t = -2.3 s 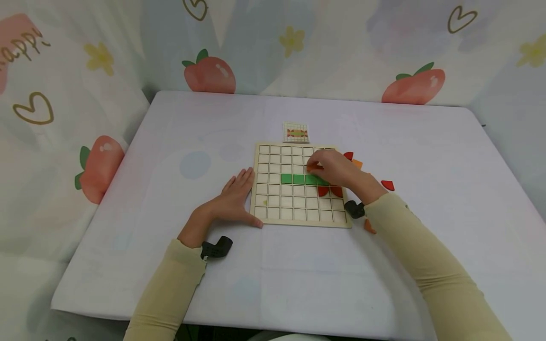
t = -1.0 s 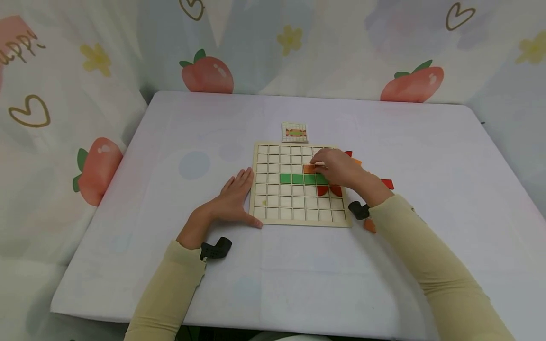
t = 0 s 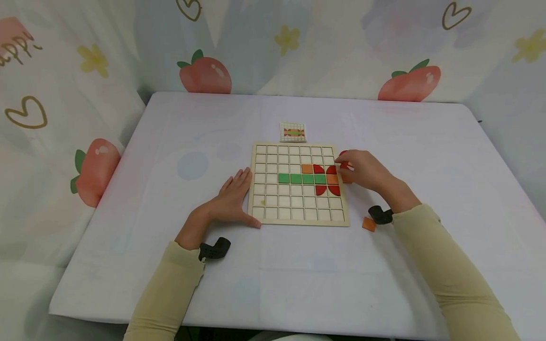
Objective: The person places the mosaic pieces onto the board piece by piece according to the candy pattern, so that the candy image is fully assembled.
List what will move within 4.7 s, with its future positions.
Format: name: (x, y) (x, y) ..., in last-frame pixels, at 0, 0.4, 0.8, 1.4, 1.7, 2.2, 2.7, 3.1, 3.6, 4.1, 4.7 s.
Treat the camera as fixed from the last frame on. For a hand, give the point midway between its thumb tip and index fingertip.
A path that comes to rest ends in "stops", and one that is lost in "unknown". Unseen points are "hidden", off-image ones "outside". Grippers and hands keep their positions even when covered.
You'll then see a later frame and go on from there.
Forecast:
orange square tile: (347, 178) (347, 178) (347, 177) (348, 177) (348, 178) (348, 178) (350, 180) (345, 174) (329, 172) (314, 169) (299, 168)
right hand: (346, 168) (350, 175) (352, 178) (354, 179) (354, 181) (356, 182) (358, 184) (353, 178) (337, 175) (321, 173) (307, 173)

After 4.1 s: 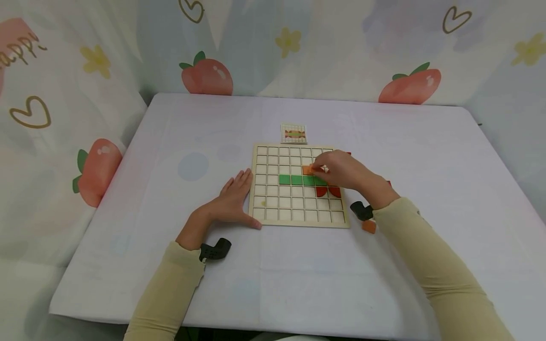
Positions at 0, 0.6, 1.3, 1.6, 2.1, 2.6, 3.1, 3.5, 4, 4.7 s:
orange square tile: (315, 170) (300, 169) stops
right hand: (322, 175) (307, 175) (304, 175) (304, 175) (304, 174) (327, 166) (344, 175) (357, 182) (370, 202) (375, 224)

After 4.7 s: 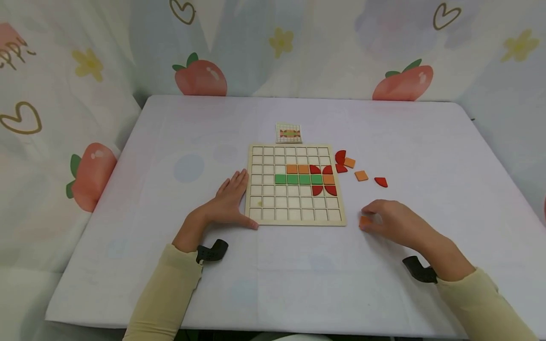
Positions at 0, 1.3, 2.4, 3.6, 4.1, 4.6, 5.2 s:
orange square tile: (365, 223) (357, 212) (333, 198) (309, 192) stops
right hand: (370, 221) (361, 216) (338, 202) (315, 194) stops

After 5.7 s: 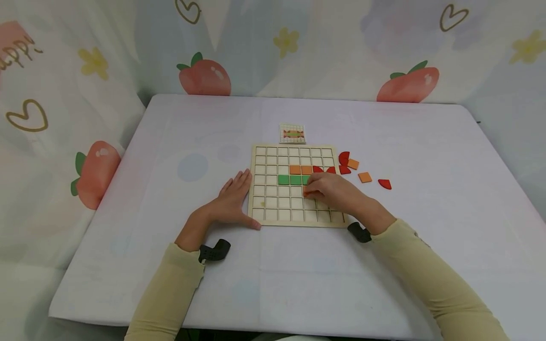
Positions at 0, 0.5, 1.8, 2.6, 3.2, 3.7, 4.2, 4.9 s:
orange square tile: (365, 177) (365, 177) (365, 177) (365, 177) (364, 177) (364, 176) (364, 176) (351, 175)
right hand: (315, 198) (320, 196) (358, 183) (369, 179) (371, 181) (370, 179) (371, 179) (358, 179)

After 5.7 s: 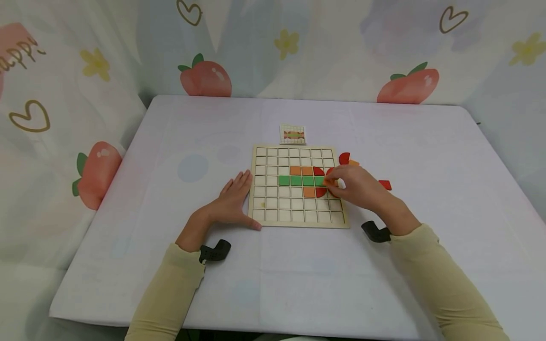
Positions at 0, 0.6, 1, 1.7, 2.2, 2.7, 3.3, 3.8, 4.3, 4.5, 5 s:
orange square tile: (329, 182) (311, 188) (301, 190) (297, 192) stops
right hand: (334, 188) (317, 192) (307, 195) (303, 197) (303, 197) (304, 197) (328, 189) (341, 185) (356, 183) (362, 183) (378, 182)

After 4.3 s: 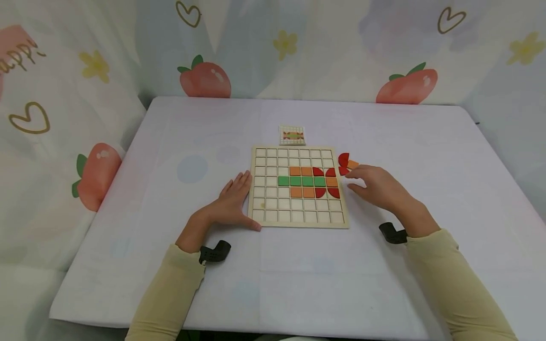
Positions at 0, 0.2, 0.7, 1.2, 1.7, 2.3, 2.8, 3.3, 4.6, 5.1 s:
red quarter-circle tile: (384, 184) (384, 184) (384, 184) (384, 183) (383, 183) (379, 181) (352, 180) (336, 181) (294, 187) (283, 188)
right hand: (356, 183) (362, 183) (377, 183) (388, 185) (391, 185) (384, 185) (358, 185) (341, 187) (299, 191) (292, 194)

